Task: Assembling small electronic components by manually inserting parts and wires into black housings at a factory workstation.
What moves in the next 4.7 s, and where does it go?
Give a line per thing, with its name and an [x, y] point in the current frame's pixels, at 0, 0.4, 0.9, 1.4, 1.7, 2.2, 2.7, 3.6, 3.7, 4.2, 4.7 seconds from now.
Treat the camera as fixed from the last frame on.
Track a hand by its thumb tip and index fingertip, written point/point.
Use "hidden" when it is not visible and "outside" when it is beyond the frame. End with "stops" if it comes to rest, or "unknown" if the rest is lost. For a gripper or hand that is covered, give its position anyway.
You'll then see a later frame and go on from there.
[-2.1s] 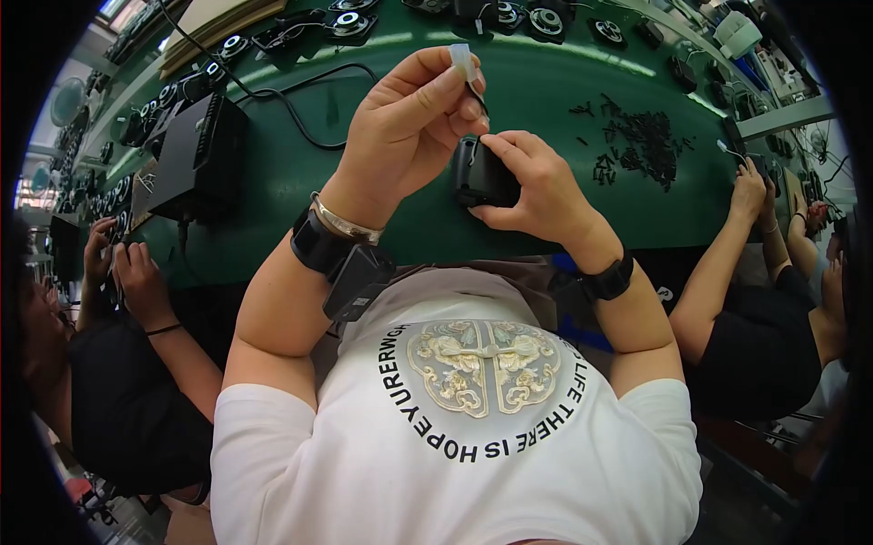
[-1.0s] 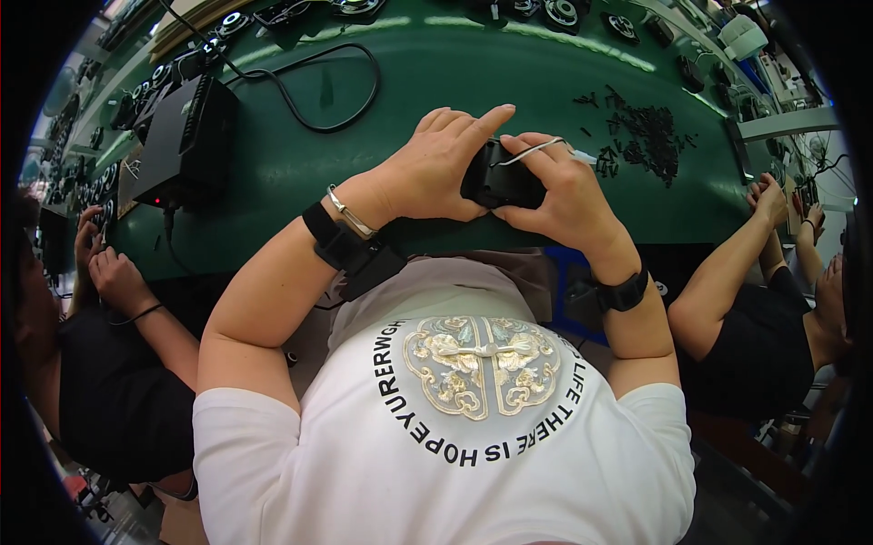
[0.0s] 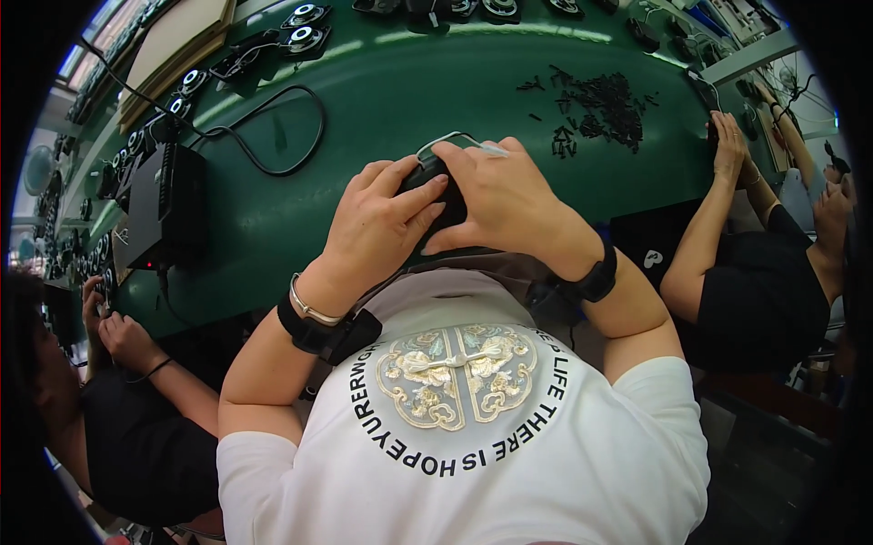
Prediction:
black speaker housing with white wire: [436, 193] [428, 200] [443, 182] [430, 184] [442, 180] [431, 191] [428, 192] [424, 194] [424, 194] [429, 190] [410, 204]
left hand: [435, 221]/[441, 180] [440, 227]/[446, 184] [434, 217]/[453, 170] [425, 222]/[446, 175] [437, 215]/[459, 168] [426, 226]/[446, 180] unknown
right hand: [439, 225]/[444, 162] [417, 169]/[424, 156] [572, 149]/[574, 137] [484, 140]/[484, 138] [463, 142]/[466, 135] [529, 114]/[532, 104] [465, 199]/[464, 194] [548, 134]/[551, 131] [541, 138]/[544, 133] [570, 145]/[566, 135] [498, 209]/[500, 200]

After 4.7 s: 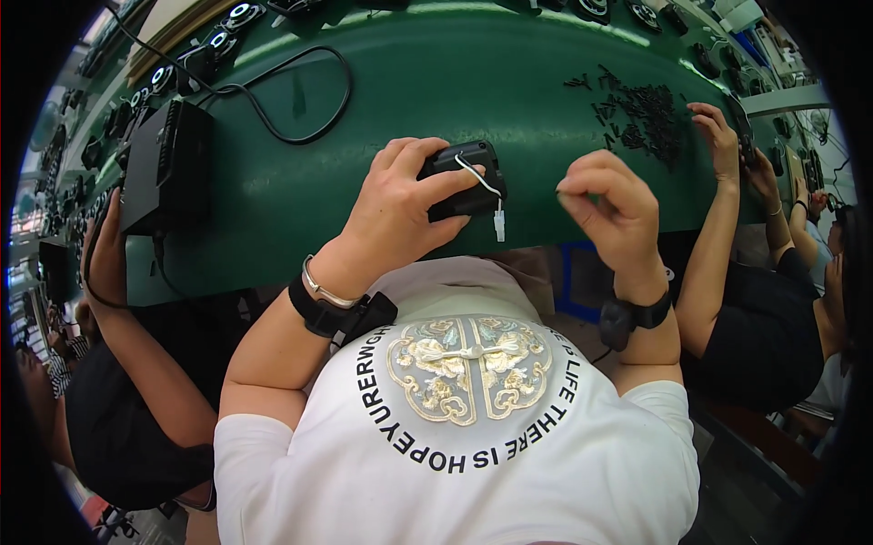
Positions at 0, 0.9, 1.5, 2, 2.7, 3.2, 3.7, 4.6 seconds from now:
black speaker housing with white wire: [461, 181] [475, 170] [475, 173] [456, 179] [457, 175] [467, 106] outside outside
left hand: [454, 215]/[478, 175] [463, 206]/[492, 165] [462, 208]/[489, 163] [453, 218]/[477, 177] [448, 223]/[471, 183] [447, 161]/[479, 104] outside outside
right hand: [558, 202]/[564, 194] [479, 203]/[478, 193] [616, 151]/[618, 143] [474, 175]/[466, 164] [459, 156]/[444, 133] [590, 145]/[589, 131] [632, 153]/[638, 149] [636, 157]/[645, 153]

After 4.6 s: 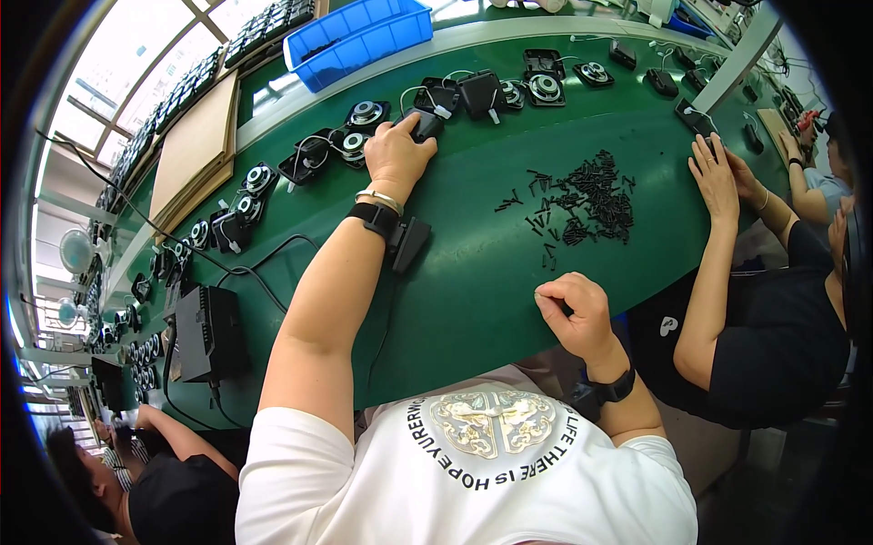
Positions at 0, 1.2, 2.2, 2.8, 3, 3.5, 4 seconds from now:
black speaker housing with white wire: [421, 125] [429, 117] [476, 36] [481, 63] hidden hidden hidden
black speaker housing with white wire: [480, 93] [480, 93] [480, 93] [480, 93] [504, 92] [506, 99] [385, 340]
round silver speaker on black plate: [544, 89] hidden [560, 89] [562, 91] [561, 92] [563, 106] [448, 306]
left hand: [433, 141]/[419, 117] [424, 73]/[426, 61] [475, 59]/[481, 15] [474, 76]/[484, 45] [485, 91]/[496, 60] [496, 112]/[505, 90] [367, 360]/[387, 319]
right hand: [540, 297]/[544, 294] [507, 48]/[505, 40] [569, 95]/[582, 81] [559, 86]/[568, 87] [565, 77]/[568, 85] [586, 98]/[576, 101] [432, 317]/[429, 310]

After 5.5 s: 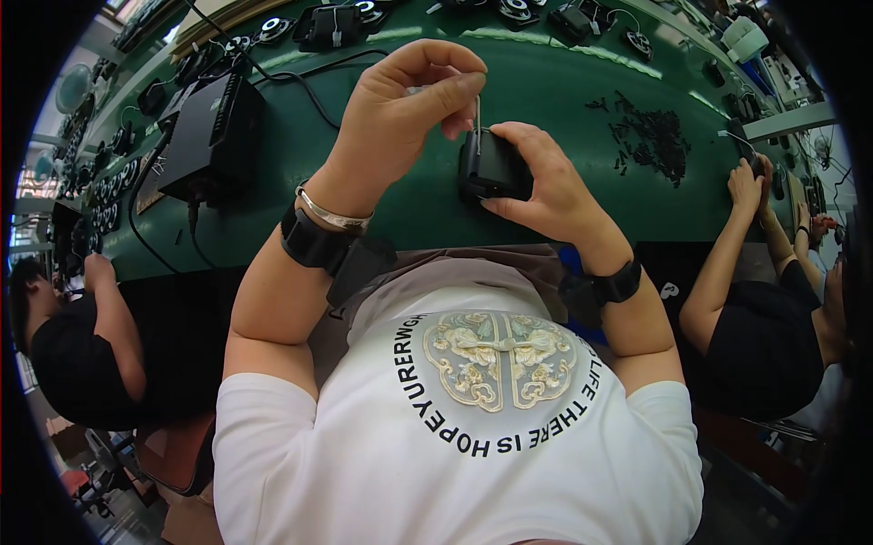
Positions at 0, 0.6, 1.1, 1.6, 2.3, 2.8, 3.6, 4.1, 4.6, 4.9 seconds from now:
black speaker housing with white wire: [494, 166] [504, 171] [497, 170] [506, 157] [524, 174] [521, 176] [519, 178] [510, 179] [524, 174] [527, 174]
left hand: [466, 90]/[482, 71] [489, 146]/[486, 145] [472, 169]/[473, 158] [509, 184]/[512, 147] [507, 205]/[543, 167] [509, 209]/[544, 170] [502, 209]/[538, 173] [497, 210]/[530, 174] [508, 206]/[543, 170] [511, 205]/[547, 169]
right hand: [491, 198]/[495, 127] [501, 207]/[505, 137] [494, 200]/[506, 134] [496, 189]/[516, 127] [634, 158]/[636, 150] [543, 147]/[545, 145] [634, 159]/[638, 153] [546, 195]/[545, 193] [567, 186]/[571, 179] [644, 151]/[646, 146]

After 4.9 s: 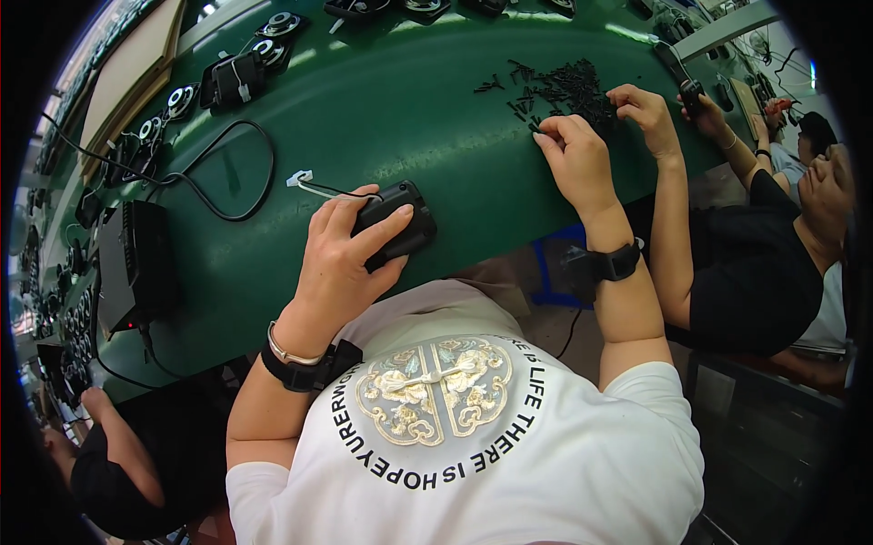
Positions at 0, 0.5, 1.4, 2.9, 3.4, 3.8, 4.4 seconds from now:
black speaker housing with white wire: [394, 223] [377, 239] [368, 238] [370, 239] outside outside outside
left hand: [392, 258]/[411, 213] [379, 269]/[392, 229] [387, 269]/[395, 226] [384, 273]/[393, 230] [336, 35]/outside outside outside
right hand: [542, 132]/[544, 125] [478, 195]/[484, 190] [390, 250]/[394, 241] [363, 216]/[349, 209] [520, 171]/[519, 164] [545, 156]/[549, 154] [556, 118]/[562, 103]

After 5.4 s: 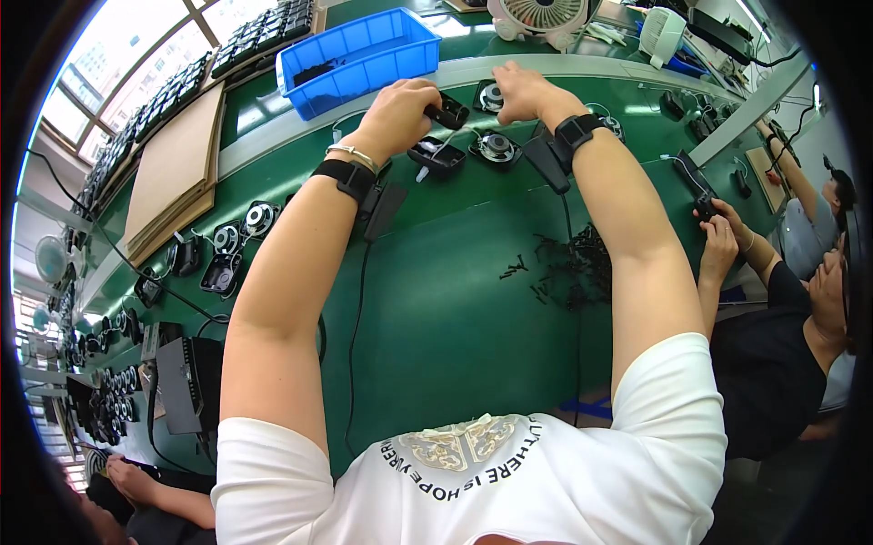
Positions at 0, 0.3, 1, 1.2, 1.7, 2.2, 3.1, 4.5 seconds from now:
black speaker housing with white wire: [403, 150] [404, 175] hidden hidden hidden hidden hidden hidden
black speaker housing with white wire: [447, 112] [409, 200] [395, 368] [409, 388] [419, 383] [433, 388] [446, 384] [422, 370]
round silver speaker on black plate: [491, 97] [483, 197] [433, 396] [442, 406] hidden hidden hidden hidden
left hand: [421, 119]/[435, 107] [382, 236]/[391, 211] [383, 384]/[398, 350] [393, 391]/[408, 345] [374, 357]/[404, 339] [393, 454]/[386, 424] [433, 453]/[386, 410] [411, 438]/[407, 417]
right hand: [507, 120]/[498, 81] [488, 258]/[500, 187] [426, 460]/[422, 406] [416, 468]/[388, 440] [415, 464]/[376, 427] [428, 460]/[391, 426] [441, 448]/[401, 420] [417, 437]/[423, 386]

